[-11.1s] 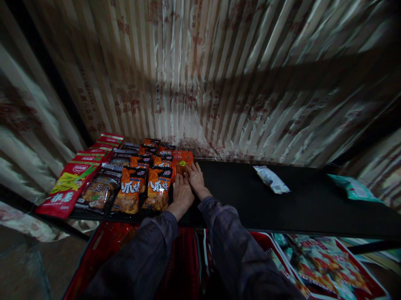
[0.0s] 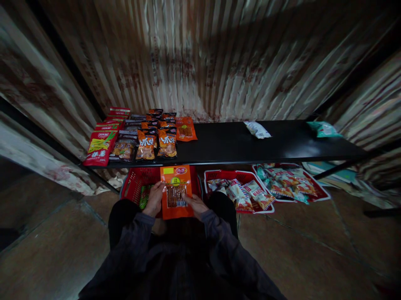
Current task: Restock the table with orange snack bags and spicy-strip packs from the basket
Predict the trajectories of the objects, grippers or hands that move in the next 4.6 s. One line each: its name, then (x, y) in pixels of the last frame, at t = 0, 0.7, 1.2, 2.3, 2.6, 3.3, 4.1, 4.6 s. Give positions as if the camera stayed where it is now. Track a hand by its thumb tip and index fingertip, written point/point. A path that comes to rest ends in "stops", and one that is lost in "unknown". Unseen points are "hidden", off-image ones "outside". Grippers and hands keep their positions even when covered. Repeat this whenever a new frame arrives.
orange spicy-strip pack: (177, 192) (181, 190) (182, 189) (176, 168) (175, 164) (180, 164) (186, 162) (183, 159)
left hand: (167, 181)/(166, 183) (169, 174)/(172, 174) (169, 166)/(172, 167) (166, 166)/(167, 165) (166, 162)/(167, 161) (171, 161)/(172, 161) (180, 164)/(171, 154) (184, 167)/(185, 165)

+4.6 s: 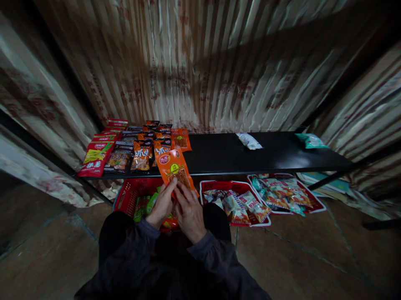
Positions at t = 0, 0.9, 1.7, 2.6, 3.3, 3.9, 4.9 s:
orange spicy-strip pack: (175, 171) (180, 193) (182, 191) (178, 176) (186, 174) (191, 176) (195, 163)
left hand: (175, 178)/(177, 176) (170, 183)/(177, 184) (169, 184)/(174, 181) (168, 176)/(172, 170) (180, 194)/(179, 175) (184, 196)/(185, 176) (193, 173)/(189, 168)
right hand: (178, 203)/(173, 186) (193, 176)/(192, 175) (196, 175)/(195, 174) (191, 195)/(190, 184) (197, 192)/(195, 181) (202, 195)/(200, 186) (203, 177)/(202, 171)

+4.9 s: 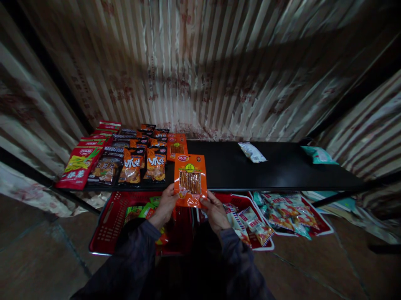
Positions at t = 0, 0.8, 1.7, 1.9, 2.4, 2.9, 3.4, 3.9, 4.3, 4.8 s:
orange spicy-strip pack: (190, 180) (186, 157) (180, 147) (179, 148) (179, 147) (178, 150) stops
left hand: (187, 194)/(184, 185) (178, 169)/(175, 160) (179, 164)/(182, 156) (178, 166)/(181, 157) (177, 165)/(180, 156) (177, 166)/(179, 158) (178, 167)/(179, 158) (177, 169)/(177, 160) (177, 169)/(179, 159) (178, 186)/(181, 172)
right hand: (199, 199)/(199, 190) (193, 172)/(194, 165) (189, 158)/(188, 151) (187, 159)/(187, 152) (187, 157)/(187, 151) (187, 158)/(186, 153) (186, 158)/(188, 153) (180, 158)/(180, 153) (180, 158)/(180, 153) (180, 170)/(175, 167)

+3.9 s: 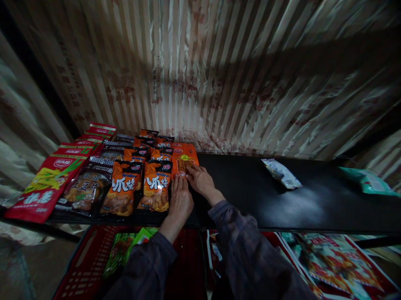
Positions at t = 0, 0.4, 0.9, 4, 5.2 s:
left hand: (185, 192)/(185, 178) (184, 193)/(186, 178) (187, 221)/(190, 199) (141, 297)/(145, 289) (113, 286)/(121, 262)
right hand: (187, 176)/(187, 169) (188, 176)/(187, 168) (191, 199)/(183, 192) (180, 276)/(180, 282) outside

